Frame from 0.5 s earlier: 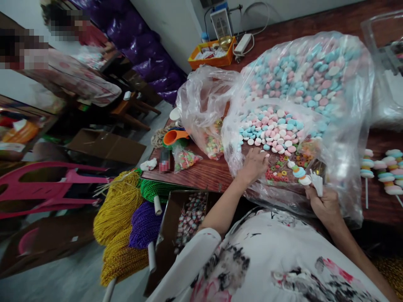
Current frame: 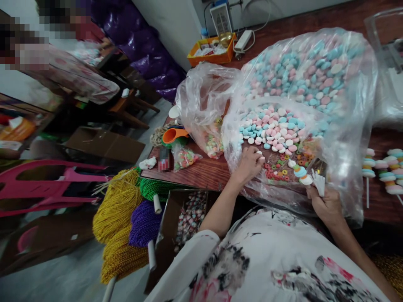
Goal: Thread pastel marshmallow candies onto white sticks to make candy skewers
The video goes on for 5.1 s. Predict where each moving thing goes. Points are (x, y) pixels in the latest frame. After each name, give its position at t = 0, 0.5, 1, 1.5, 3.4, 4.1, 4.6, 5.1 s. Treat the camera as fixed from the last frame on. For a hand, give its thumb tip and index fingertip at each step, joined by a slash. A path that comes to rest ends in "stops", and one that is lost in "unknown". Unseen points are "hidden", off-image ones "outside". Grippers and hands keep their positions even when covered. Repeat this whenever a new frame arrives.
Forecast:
bundle of white sticks: (319, 183) (310, 189) (309, 194) (308, 196) outside (327, 178) (342, 179) (357, 182)
candy skewer with blue and pink marshmallows: (302, 174) (294, 176) (293, 178) (293, 178) outside hidden hidden hidden
pink marshmallow: (259, 154) (273, 159) (276, 159) (281, 162) outside hidden hidden hidden
left hand: (262, 159)/(263, 162) (277, 164)/(273, 155) (282, 166)/(274, 156) (285, 168)/(280, 164) (280, 158)/(280, 146) (275, 171)/(279, 168) (293, 168)/(294, 167) (281, 159)/(280, 159)
right hand: (307, 187)/(310, 198) (308, 193)/(305, 198) (311, 196)/(302, 199) (309, 197)/(299, 197) outside (312, 181)/(307, 178) (319, 179)/(315, 177) (316, 180)/(313, 176)

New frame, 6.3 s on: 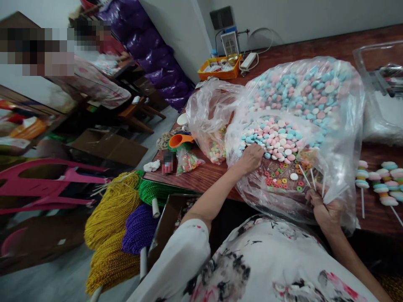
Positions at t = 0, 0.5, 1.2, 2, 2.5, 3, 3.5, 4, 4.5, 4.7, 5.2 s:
bundle of white sticks: (334, 189) (329, 189) (300, 189) (299, 188) (312, 192) (339, 180) (332, 186) (331, 187) (330, 186) stops
white skewer stick for white and pink marshmallows: (305, 176) (303, 178) (285, 178) (285, 181) (295, 184) (314, 170) (309, 176) stops
pale pink marshmallow: hidden (260, 154) (272, 165) (276, 168) (292, 175) (316, 175) (311, 181) stops
left hand: (257, 156)/(262, 155) (262, 157)/(264, 154) (276, 169)/(274, 158) (278, 175)/(277, 168) (283, 180)/(290, 171) (263, 167)/(266, 166) (268, 176)/(273, 171) (266, 168)/(266, 170) (278, 174)/(280, 178) (283, 180)/(285, 181) (283, 180)/(285, 179)

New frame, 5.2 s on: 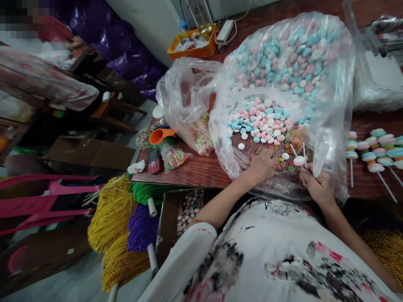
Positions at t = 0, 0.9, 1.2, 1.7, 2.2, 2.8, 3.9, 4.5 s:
bundle of white sticks: (319, 160) (320, 161) (321, 163) (304, 175) (307, 174) (306, 177) hidden (307, 168)
white skewer stick for white and pink marshmallows: (297, 157) (298, 157) (299, 157) (286, 169) (286, 168) (288, 170) hidden (293, 161)
pale pink marshmallow: (300, 160) (300, 161) (301, 160) (290, 171) (292, 173) (292, 173) hidden (297, 164)
yellow-green candy ring: hidden hidden hidden (271, 157) (271, 157) (278, 162) hidden (292, 162)
left hand: (274, 163)/(276, 162) (279, 161)/(282, 156) (285, 164)/(282, 164) (276, 163)/(271, 159) (275, 164)/(272, 161) (279, 166)/(277, 164) (240, 147)/(242, 150) (248, 145)/(247, 145)
right hand: (300, 169)/(299, 173) (300, 168)/(299, 174) (302, 170)/(299, 173) (297, 180)/(290, 177) (298, 181)/(291, 179) (296, 182)/(291, 184) unknown

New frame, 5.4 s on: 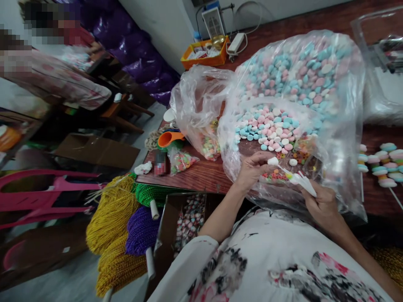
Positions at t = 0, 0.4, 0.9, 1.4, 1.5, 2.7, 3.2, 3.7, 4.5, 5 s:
bundle of white sticks: (307, 185) (313, 189) (313, 188) (309, 188) (308, 188) (314, 179) (323, 187) (333, 175) (312, 184) (309, 186)
white skewer stick for white and pink marshmallows: (287, 174) (290, 175) (290, 175) (289, 176) (289, 176) (289, 171) (293, 176) (306, 166) (291, 173) (289, 173)
pale pink marshmallow: (295, 179) (299, 182) (298, 181) (296, 181) (296, 181) (293, 177) (298, 183) (310, 174) (298, 180) (294, 181)
yellow-green candy ring: (289, 175) (293, 178) (293, 178) (291, 178) (291, 178) (289, 171) (296, 180) (308, 170) (294, 178) (291, 178)
white marshmallow: (273, 161) (279, 162) (280, 161) (277, 159) (278, 160) (279, 161) (295, 177) (306, 166) (290, 173) (288, 173)
left hand: (277, 169)/(273, 159) (283, 167)/(280, 159) (286, 170)/(279, 159) (282, 165)/(276, 154) (281, 165)/(275, 154) (281, 166)/(279, 153) (291, 181)/(298, 173) (278, 157)/(282, 155) (284, 163)/(280, 159) (283, 165)/(282, 157)
right hand: (304, 189)/(295, 184) (306, 191)/(299, 189) (305, 191)/(299, 190) (302, 190)/(295, 189) (302, 190)/(294, 188) (295, 186)/(291, 188) (300, 190)/(295, 194) (310, 178)/(312, 191) (301, 189)/(298, 192) (298, 190)/(297, 196)

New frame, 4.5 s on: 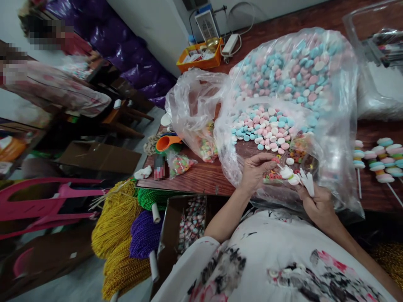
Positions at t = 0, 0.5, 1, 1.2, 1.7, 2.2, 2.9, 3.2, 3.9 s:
bundle of white sticks: (308, 183) (305, 185) (322, 188) (319, 188) (334, 174) (330, 174) (329, 176) (310, 183) (314, 183)
white skewer stick for white and pink marshmallows: (287, 173) (285, 173) (290, 179) (291, 181) (305, 166) (303, 165) (301, 169) (288, 175) (288, 175)
pale pink marshmallow: (294, 180) (290, 180) (296, 184) (296, 185) (308, 173) (307, 172) (305, 177) (294, 182) (294, 182)
yellow-green candy ring: (290, 177) (287, 177) (293, 182) (297, 178) (307, 170) (305, 169) (303, 173) (291, 178) (291, 179)
white marshmallow: (286, 173) (285, 173) (289, 179) (290, 181) (305, 166) (303, 165) (300, 169) (287, 175) (288, 175)
red candy ring: (278, 162) (276, 163) (284, 177) (286, 180) (302, 161) (301, 160) (297, 164) (283, 171) (284, 170)
pale pink marshmallow: hidden hidden hidden hidden hidden hidden (282, 152) (275, 160) (278, 161)
left hand: (278, 164)/(275, 160) (278, 166)/(277, 157) (289, 178)/(290, 175) (289, 182)/(292, 179) (279, 155)/(285, 153) (281, 141)/(284, 142) (283, 155)/(283, 150) (279, 165)/(276, 155) (280, 166)/(278, 160)
right hand: (297, 188)/(295, 191) (295, 189)/(293, 196) (299, 190)/(298, 199) (299, 189)/(301, 201) (307, 177)/(308, 186) (305, 178)/(305, 186) (305, 182)/(306, 193) (298, 189)/(300, 199) (297, 190)/(302, 203)

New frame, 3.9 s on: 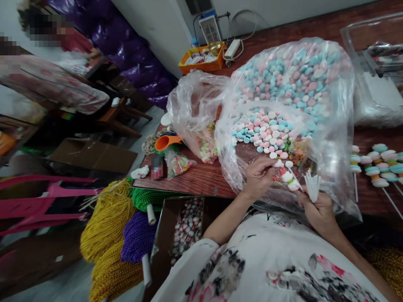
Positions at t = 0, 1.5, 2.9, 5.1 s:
bundle of white sticks: (312, 186) hidden outside hidden
white skewer stick for white and pink marshmallows: (288, 177) hidden outside outside
pale pink marshmallow: (278, 164) hidden outside hidden
left hand: (280, 168)/(278, 163) (282, 158)/(286, 153) (271, 170)/(272, 166) (269, 152)/(273, 150)

